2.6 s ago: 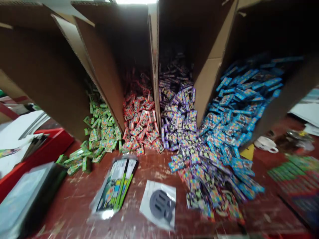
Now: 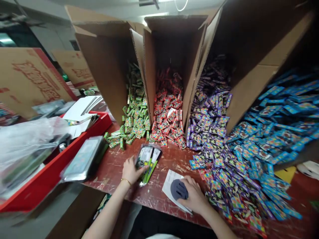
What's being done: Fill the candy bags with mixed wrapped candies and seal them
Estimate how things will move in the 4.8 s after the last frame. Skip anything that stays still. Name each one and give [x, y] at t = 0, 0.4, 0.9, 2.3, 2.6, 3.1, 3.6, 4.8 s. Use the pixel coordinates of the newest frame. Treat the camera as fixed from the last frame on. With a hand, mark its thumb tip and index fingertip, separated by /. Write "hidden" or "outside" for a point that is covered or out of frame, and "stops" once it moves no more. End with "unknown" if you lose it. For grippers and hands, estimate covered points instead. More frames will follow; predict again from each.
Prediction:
green and black printed candy bag: [145, 164] [146, 168] [145, 167] [183, 190] [175, 186] [183, 168] [160, 171] [143, 169]
small stack of empty printed candy bags: [150, 165] [152, 169] [152, 173] [144, 168] stops
grey slotted disc in a white packet: [178, 191] [188, 194] stops
left hand: [147, 167]/[139, 158] [147, 172]/[137, 163] [144, 166]/[138, 155] [168, 186]/[163, 195] [181, 169]/[173, 180] [189, 149]/[185, 157] [146, 157]/[150, 153] [144, 157]/[147, 161]
right hand: [181, 200]/[179, 183] [166, 161]/[166, 156] [143, 156]/[148, 155] [198, 171]/[200, 179] [189, 169]/[189, 161] [184, 180]/[189, 186] [170, 175]/[168, 168] [166, 136]/[171, 136]

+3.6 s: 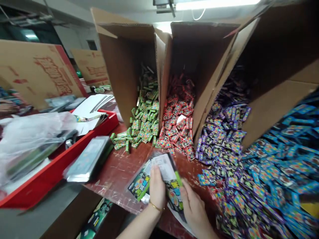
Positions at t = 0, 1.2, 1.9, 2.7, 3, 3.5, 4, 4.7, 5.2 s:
green and black printed candy bag: [170, 186] [151, 178] [183, 200] [184, 197] [190, 200] [191, 205] [189, 214] [186, 196] [188, 206]
green wrapped candy: hidden [176, 146] [200, 173] [201, 176] [199, 169] [202, 166] [197, 182] hidden hidden
left hand: [156, 167]/[159, 163] [153, 166]/[155, 171] [182, 176]/[182, 184] [184, 175]/[182, 184] [186, 177]/[187, 183] [185, 181]/[186, 187] [184, 189]/[185, 196] [185, 178]/[180, 176] [186, 181]/[186, 188]
right hand: [182, 192]/[178, 183] [179, 146]/[184, 147] [205, 175]/[203, 167] [205, 177]/[203, 170] [204, 169]/[203, 165] [204, 169]/[202, 159] [203, 185]/[197, 176] [219, 191]/[214, 180] [209, 171]/[208, 164]

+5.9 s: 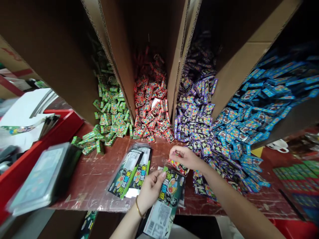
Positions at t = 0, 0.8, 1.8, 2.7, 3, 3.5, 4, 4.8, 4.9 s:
green and black printed candy bag: [165, 202] [168, 195] [167, 200] [165, 200] [170, 205] [172, 206] [176, 195] [178, 198] [178, 201]
red wrapped candy: [178, 165] [167, 163] hidden hidden hidden hidden hidden hidden hidden
purple wrapped candy: hidden hidden hidden [184, 148] [174, 161] [179, 170] [178, 169] hidden hidden
left hand: [167, 174]/[172, 176] [162, 166]/[167, 167] [164, 174]/[168, 172] [162, 173]/[163, 173] [168, 176]/[171, 173] [172, 178]/[175, 174] [174, 174]/[172, 172] [176, 173]/[175, 170] [176, 175]/[176, 172]
right hand: [170, 157]/[170, 158] [170, 166]/[171, 164] [169, 180]/[164, 175] [190, 151]/[189, 147] [177, 164]/[175, 154] [181, 171]/[177, 166] [181, 174]/[178, 169] [179, 179]/[174, 165] [180, 182]/[176, 169]

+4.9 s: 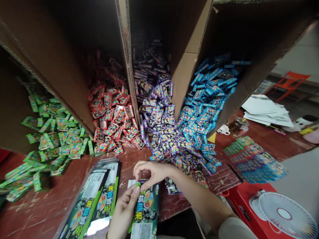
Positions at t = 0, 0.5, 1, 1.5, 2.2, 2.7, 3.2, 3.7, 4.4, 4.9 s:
green and black printed candy bag: [144, 218] [139, 217] [141, 215] [131, 232] [131, 230] [127, 235] [129, 238] outside outside outside
blue wrapped candy: hidden hidden [174, 146] [133, 176] [132, 183] [125, 188] hidden hidden hidden hidden
left hand: [140, 189]/[143, 183] [135, 191]/[137, 187] [138, 190]/[140, 188] [130, 196]/[132, 193] [127, 199]/[130, 192] [122, 204]/[118, 189] [122, 203]/[122, 200] [119, 209]/[116, 204] [120, 200]/[124, 201] [123, 201]/[124, 202]
right hand: [143, 196]/[139, 182] [171, 141]/[172, 140] [177, 139]/[176, 137] [138, 176]/[136, 161] [136, 181]/[134, 174] [133, 191]/[128, 190] [139, 200]/[141, 185] [126, 204]/[126, 203] [132, 194]/[132, 195] [133, 201]/[131, 200]

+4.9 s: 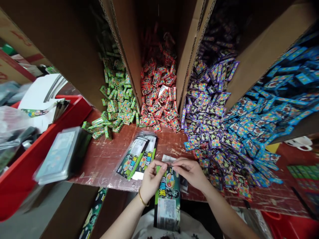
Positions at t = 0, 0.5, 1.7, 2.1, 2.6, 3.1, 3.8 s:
green and black printed candy bag: [167, 197] [166, 193] [163, 194] [161, 194] [163, 194] [163, 193] [164, 190]
left hand: [166, 167]/[166, 168] [163, 165]/[162, 164] [159, 164]/[157, 164] [156, 164]/[155, 164] [156, 157]/[156, 165] [167, 159]/[164, 158] [169, 156]/[167, 158]
right hand: [174, 170]/[172, 169] [171, 158]/[172, 155] [167, 160]/[167, 148] [163, 159]/[167, 149] [164, 157]/[167, 149] [168, 158]/[168, 149] [170, 158]/[171, 150]

